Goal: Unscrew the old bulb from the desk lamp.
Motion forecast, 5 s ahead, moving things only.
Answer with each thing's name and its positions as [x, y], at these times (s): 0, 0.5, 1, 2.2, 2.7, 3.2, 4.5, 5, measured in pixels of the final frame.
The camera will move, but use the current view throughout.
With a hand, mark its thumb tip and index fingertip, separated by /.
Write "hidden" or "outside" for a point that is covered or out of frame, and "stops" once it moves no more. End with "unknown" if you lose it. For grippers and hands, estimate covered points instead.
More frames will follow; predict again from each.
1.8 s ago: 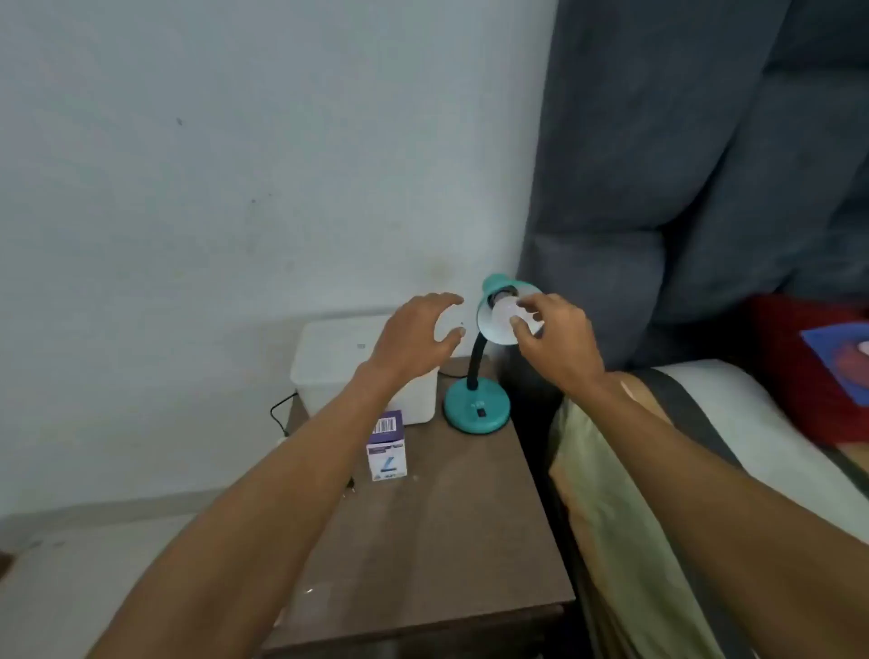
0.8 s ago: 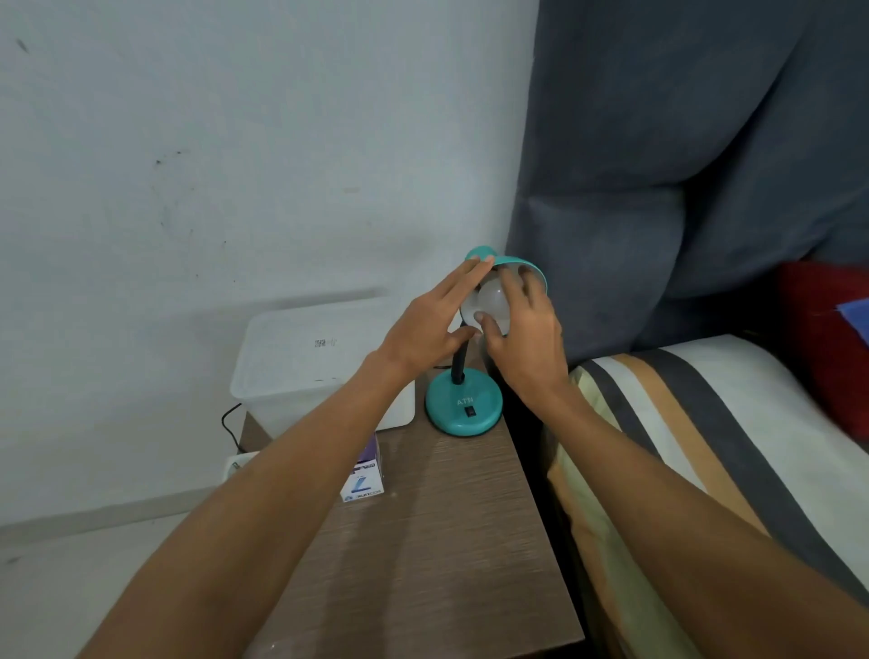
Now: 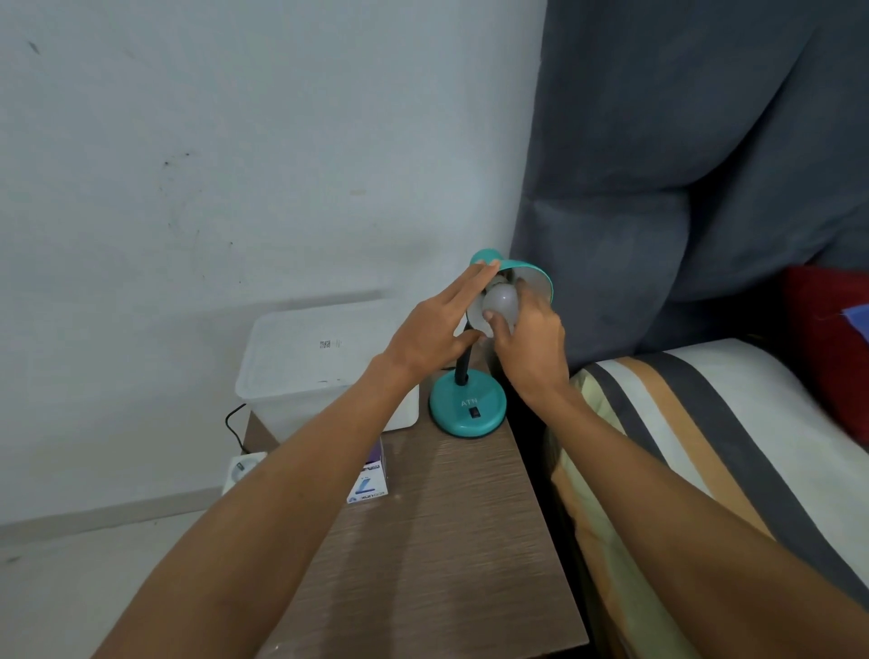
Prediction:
right hand: [491, 315]/[514, 277] [493, 326]/[503, 277] [492, 309]/[522, 277] [498, 326]/[506, 278] [491, 322]/[508, 274] [493, 323]/[511, 276] [494, 321]/[497, 280] [498, 325]/[520, 280]

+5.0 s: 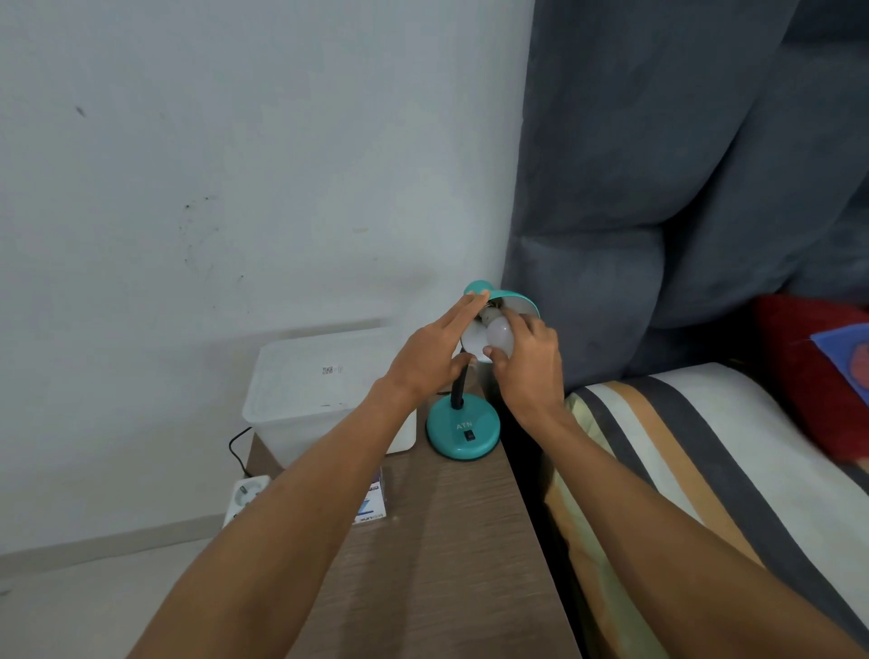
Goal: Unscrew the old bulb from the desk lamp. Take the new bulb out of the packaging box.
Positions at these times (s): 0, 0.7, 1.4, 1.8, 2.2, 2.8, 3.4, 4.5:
white light bulb (old): [498, 332] [460, 390] [422, 491] [423, 501] stops
purple and white bulb carton: [372, 500] [372, 500] [360, 482] [359, 482] [355, 487] stops
left hand: [471, 359]/[481, 293] [391, 449]/[348, 391] [383, 504]/[340, 449] [378, 503]/[335, 448] [374, 504]/[338, 448] [373, 504]/[336, 445] [368, 503]/[342, 441] [375, 505]/[344, 439]
right hand: [489, 351]/[508, 310] [454, 418]/[469, 375] [417, 504]/[428, 470] [387, 467]/[397, 438] [362, 479]/[354, 457] [360, 457]/[355, 454] [357, 457]/[360, 440] [351, 462]/[352, 439]

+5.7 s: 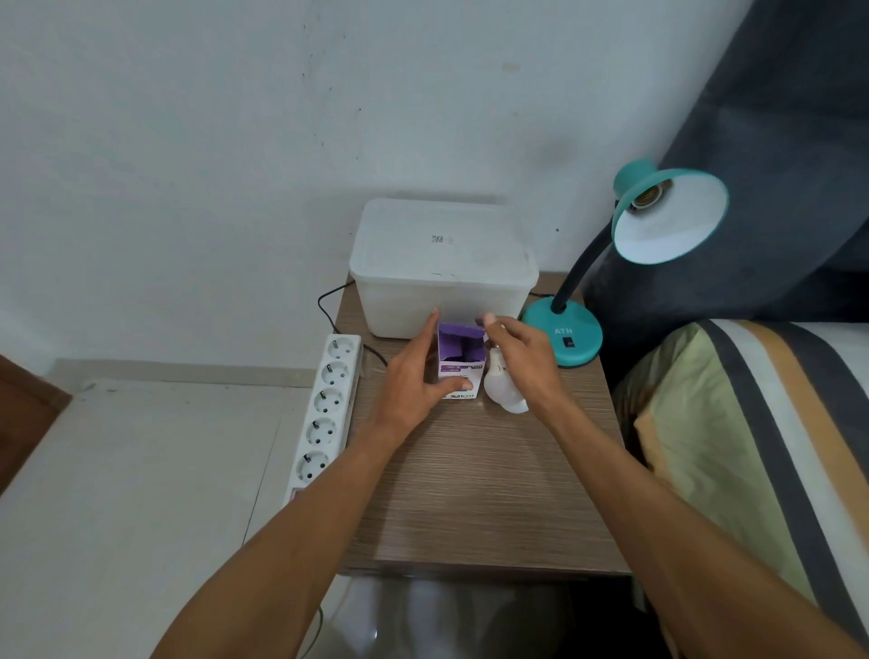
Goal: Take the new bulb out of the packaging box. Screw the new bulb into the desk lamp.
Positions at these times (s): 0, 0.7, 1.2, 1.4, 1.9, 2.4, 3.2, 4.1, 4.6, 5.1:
white light bulb (new): [500, 375] [500, 351] [525, 342] [537, 342] [661, 273] [684, 225] [665, 223] [670, 215] [668, 216] [663, 218]
purple and white bulb carton: [460, 361] [462, 362] [454, 342] [453, 343] [470, 364] stops
left hand: [470, 385]/[434, 307] [469, 382]/[451, 323] [455, 361]/[443, 311] [456, 364]/[442, 311] [569, 330]/[566, 239] [628, 269]/[659, 170] [641, 257]/[668, 170] [629, 258]/[663, 173] stops
right hand: [487, 316]/[476, 321] [467, 352]/[477, 324] [510, 321]/[521, 306] [528, 312]/[531, 301] [664, 256]/[671, 244] [660, 252]/[702, 204] [656, 245]/[689, 196] [661, 219]/[688, 189] [655, 220]/[683, 189] [648, 232]/[679, 189]

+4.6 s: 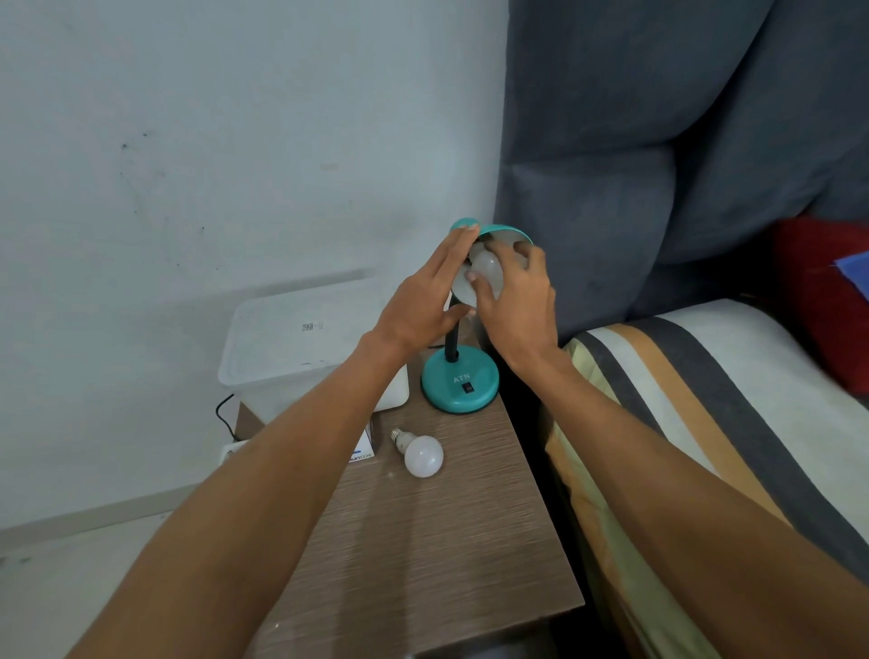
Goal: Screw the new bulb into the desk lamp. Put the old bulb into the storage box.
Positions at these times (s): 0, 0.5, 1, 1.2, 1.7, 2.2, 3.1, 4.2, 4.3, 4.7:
left hand: [472, 307]/[470, 231] [473, 308]/[471, 233] [474, 308]/[471, 234] [475, 308]/[472, 234] [475, 307]/[469, 234] [475, 308]/[471, 235] [473, 308]/[472, 233] [367, 319]/[318, 273] [321, 329]/[270, 290] [282, 352]/[235, 318]
right hand: [474, 274]/[490, 242] [475, 284]/[489, 242] [471, 292]/[488, 248] [480, 260]/[511, 252] [483, 257]/[508, 257] [486, 258]/[504, 242] [468, 283]/[492, 239] [386, 274]/[392, 237] [368, 295]/[382, 258] [350, 332]/[389, 296]

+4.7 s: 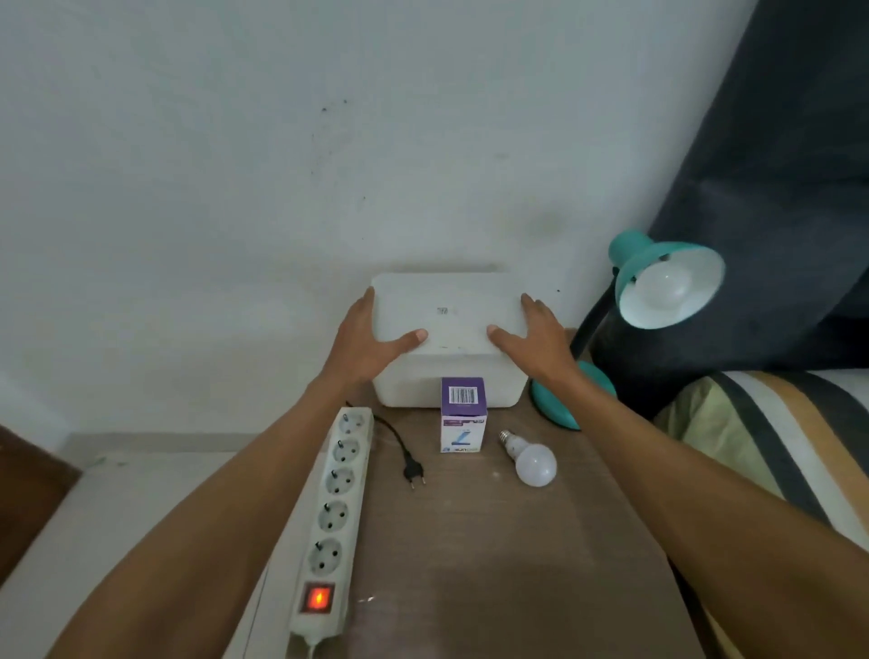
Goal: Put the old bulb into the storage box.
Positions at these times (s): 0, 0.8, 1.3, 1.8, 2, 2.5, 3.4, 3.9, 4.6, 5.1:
white light bulb (old): [531, 461] [531, 461] [531, 461] [531, 461] [531, 461] [531, 461] [522, 445] [534, 406] [454, 328] [448, 334]
white storage box lid: [448, 312] [448, 298] [462, 382] [481, 577] [479, 591] stops
left hand: [425, 331]/[380, 288] [428, 319]/[380, 276] [441, 425]/[383, 358] [462, 635]/[379, 538] [463, 653]/[378, 554] [467, 630]/[377, 549] [435, 352]/[365, 295] [441, 354]/[374, 302] [441, 354]/[388, 310] [442, 352]/[387, 308]
right hand: [490, 324]/[528, 295] [491, 312]/[533, 273] [511, 408]/[561, 351] [535, 608]/[587, 536] [531, 619]/[580, 550] [528, 614]/[572, 555] [513, 452]/[509, 425] [523, 410]/[522, 378] [442, 337]/[449, 310] [442, 333]/[455, 321]

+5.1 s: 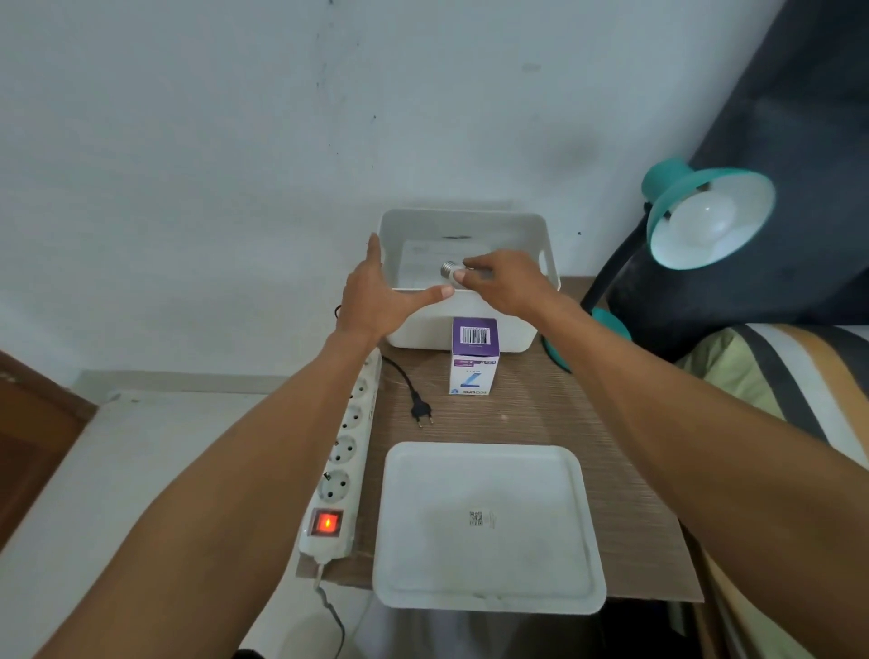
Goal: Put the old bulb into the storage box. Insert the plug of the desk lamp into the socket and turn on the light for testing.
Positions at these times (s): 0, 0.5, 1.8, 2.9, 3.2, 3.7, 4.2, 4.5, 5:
white storage box lid: [486, 524] [486, 524] [485, 518] [466, 241] [461, 250] stops
black lamp plug: [421, 409] [421, 409] [421, 409] [421, 409] [421, 409] [421, 409] [421, 409] [408, 399] [385, 381]
left hand: [456, 289]/[398, 244] [445, 356]/[383, 305] [467, 536]/[389, 480] [440, 256]/[393, 230] [437, 257]/[395, 242] [436, 258]/[387, 227] [380, 405]/[336, 368] [385, 466]/[344, 399] [383, 464]/[342, 400]
right hand: [456, 270]/[469, 261] [500, 309]/[512, 285] [536, 530]/[575, 484] [514, 244]/[556, 217] [504, 248]/[540, 233] [504, 246]/[543, 220] [388, 347]/[399, 347] [406, 402]/[413, 397] [387, 373]/[388, 363]

